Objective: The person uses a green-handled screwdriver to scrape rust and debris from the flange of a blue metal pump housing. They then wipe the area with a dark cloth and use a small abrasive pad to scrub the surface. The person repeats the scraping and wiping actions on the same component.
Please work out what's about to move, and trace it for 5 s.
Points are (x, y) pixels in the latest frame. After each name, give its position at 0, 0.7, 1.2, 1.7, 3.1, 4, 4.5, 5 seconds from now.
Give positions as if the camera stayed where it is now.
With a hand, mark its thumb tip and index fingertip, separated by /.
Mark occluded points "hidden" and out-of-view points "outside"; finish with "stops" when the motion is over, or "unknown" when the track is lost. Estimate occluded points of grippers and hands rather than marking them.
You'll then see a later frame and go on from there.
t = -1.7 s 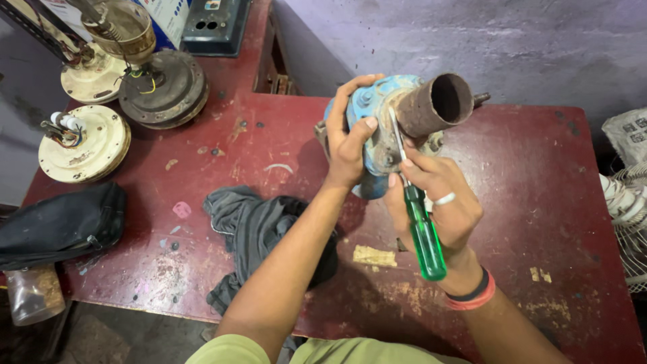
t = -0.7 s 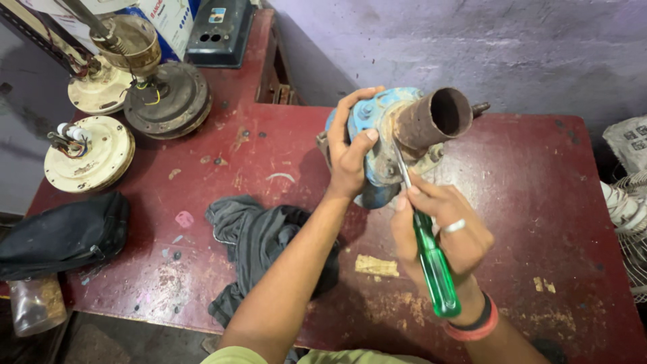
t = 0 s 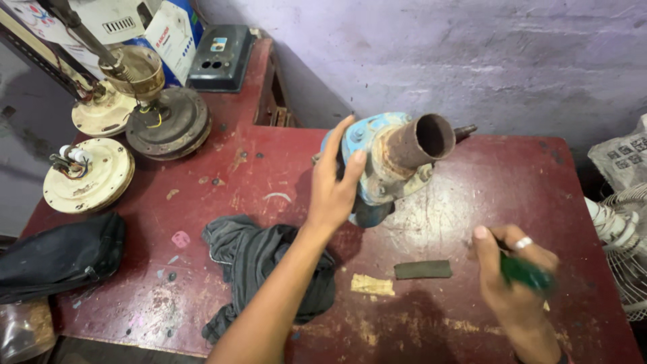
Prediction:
green-handled screwdriver: (508, 265) (477, 249) (477, 250) (484, 260) stops
dark grey cloth: (265, 271) (283, 284) (306, 286) (346, 289) (379, 238) (378, 254) (362, 231) (377, 238)
left hand: (362, 155)/(350, 124) (300, 243)/(295, 238) (325, 267)/(324, 231) (332, 263)/(322, 231) (392, 236)/(390, 222) (355, 115)/(369, 94) (354, 118)/(370, 108) (354, 116)/(373, 114)
right hand: (484, 228)/(479, 235) (458, 246)/(469, 238) (463, 250)/(474, 241) (374, 325)/(366, 291) (442, 206)/(439, 193) (413, 219)/(406, 190) (394, 202)/(393, 173) (427, 194)/(431, 169)

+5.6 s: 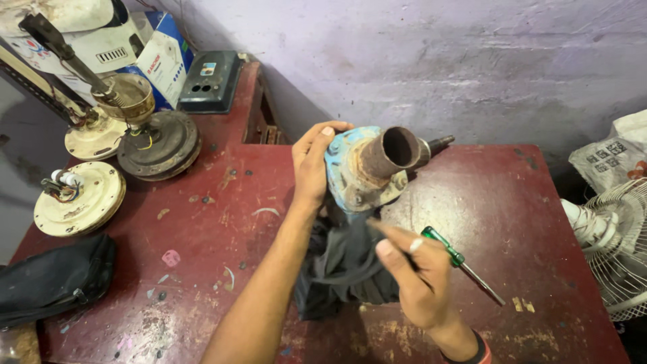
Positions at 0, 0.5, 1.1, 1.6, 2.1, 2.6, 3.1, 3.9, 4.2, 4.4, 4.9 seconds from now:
dark grey cloth: (344, 265) (355, 255) (226, 285) (306, 251) (311, 252) (331, 251) (353, 251) (361, 293) (394, 295) (370, 245) (372, 241)
left hand: (327, 129)/(346, 129) (331, 245)/(328, 223) (161, 269)/(163, 235) (350, 171)/(358, 120) (306, 288)/(335, 272) (310, 190)/(315, 149) (329, 215)/(347, 181) (359, 273)/(347, 201) (363, 285)/(381, 246) (311, 204)/(318, 147) (411, 242)/(380, 176)
right hand: (387, 237)/(379, 215) (387, 269)/(389, 230) (345, 299)/(342, 288) (389, 261)/(388, 253) (409, 269)/(410, 239) (354, 268)/(346, 246) (378, 259)/(371, 250) (379, 288)/(371, 275) (451, 270)/(445, 250) (439, 207)/(458, 198) (403, 201)/(410, 206)

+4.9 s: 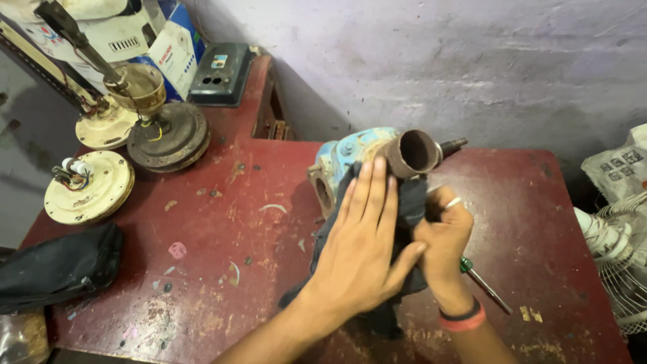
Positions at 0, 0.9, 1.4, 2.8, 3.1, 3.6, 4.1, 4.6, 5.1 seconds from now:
dark grey cloth: (379, 243) (260, 307) (264, 296) stops
dark abrasive strip: hidden (415, 266) (419, 237) (394, 185) (393, 190) (387, 185) (393, 189) (384, 192) (381, 195)
left hand: (420, 246)/(391, 178) (234, 244)/(231, 200) (286, 215)/(283, 210) stops
right hand: (412, 203)/(419, 208) (418, 288)/(417, 256) (423, 245)/(422, 236) (400, 188)/(407, 182) (395, 190)/(402, 187) (388, 193)/(397, 188) (412, 191)/(400, 183) (418, 193)/(402, 183) (413, 204)/(394, 188)

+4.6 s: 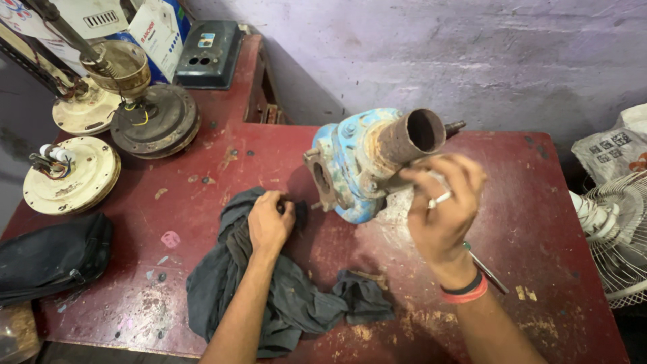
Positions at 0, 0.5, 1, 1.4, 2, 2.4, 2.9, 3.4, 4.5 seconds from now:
dark abrasive strip: (399, 179) (396, 183) (395, 183) (405, 176) (414, 170) (395, 185) (411, 215) (403, 238) (395, 132)
left hand: (290, 203)/(285, 199) (290, 203)/(286, 199) (289, 203)/(285, 199) (290, 203)/(286, 199) (290, 202)/(285, 198) (290, 201)/(285, 197) (285, 200)/(284, 194) (401, 251)/(408, 222) (452, 194)/(388, 129)
right hand: (428, 180)/(412, 169) (423, 192)/(404, 175) (421, 189)/(404, 173) (429, 182)/(414, 167) (426, 180)/(413, 166) (418, 188)/(403, 174) (411, 229)/(408, 217) (420, 253)/(419, 235) (365, 269)/(371, 233)

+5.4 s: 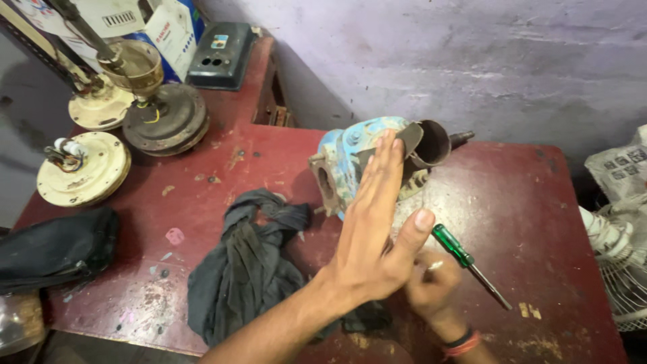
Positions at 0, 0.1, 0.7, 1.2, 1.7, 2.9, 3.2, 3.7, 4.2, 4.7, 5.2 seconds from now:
dark abrasive strip: (394, 145) (397, 137) (406, 124) (412, 120) (421, 105) (422, 106) (422, 106) (414, 123) (419, 124) (430, 115) (414, 114)
blue metal pump housing: (369, 169) (369, 169) (369, 169) (369, 169) (369, 169) (374, 162) (381, 160) (390, 171) (386, 176) (386, 171) (382, 178)
left hand: (427, 212)/(391, 144) (422, 201)/(393, 135) (454, 197)/(399, 121) (441, 187)/(401, 120) (453, 189)/(398, 112) (450, 198)/(409, 105) (418, 188)/(413, 101) (377, 193)/(404, 120) (393, 155)/(408, 127) (382, 144)/(407, 119) (374, 147)/(398, 119)
right hand: (409, 256)/(406, 259) (456, 212)/(450, 216) (464, 85)/(403, 97) (443, 62)/(423, 75) (406, 116)/(411, 119) (405, 132)/(410, 127) (405, 133)/(407, 121) (418, 139)/(429, 148) (421, 143)/(431, 154) (421, 146)/(430, 150) (464, 155)/(473, 88)

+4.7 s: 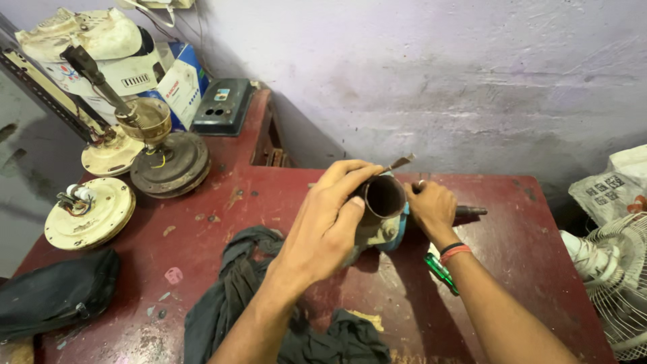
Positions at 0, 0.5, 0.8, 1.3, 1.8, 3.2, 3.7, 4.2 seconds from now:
dark abrasive strip: (392, 167) (381, 165) (368, 182) (369, 193) (368, 210) (364, 223) (354, 205) (365, 176)
left hand: (353, 194)/(375, 170) (349, 195)/(369, 170) (358, 210)/(364, 171) (377, 254)/(337, 177) (352, 256)/(338, 180) (357, 282)/(339, 194) (286, 246)/(298, 184) (270, 226)/(262, 218)
right hand: (405, 184)/(415, 188) (423, 200)/(421, 146) (403, 201)/(394, 173) (447, 225)/(424, 162) (446, 252)/(428, 186) (425, 275)/(418, 197) (344, 218)/(402, 178) (386, 182)/(391, 168)

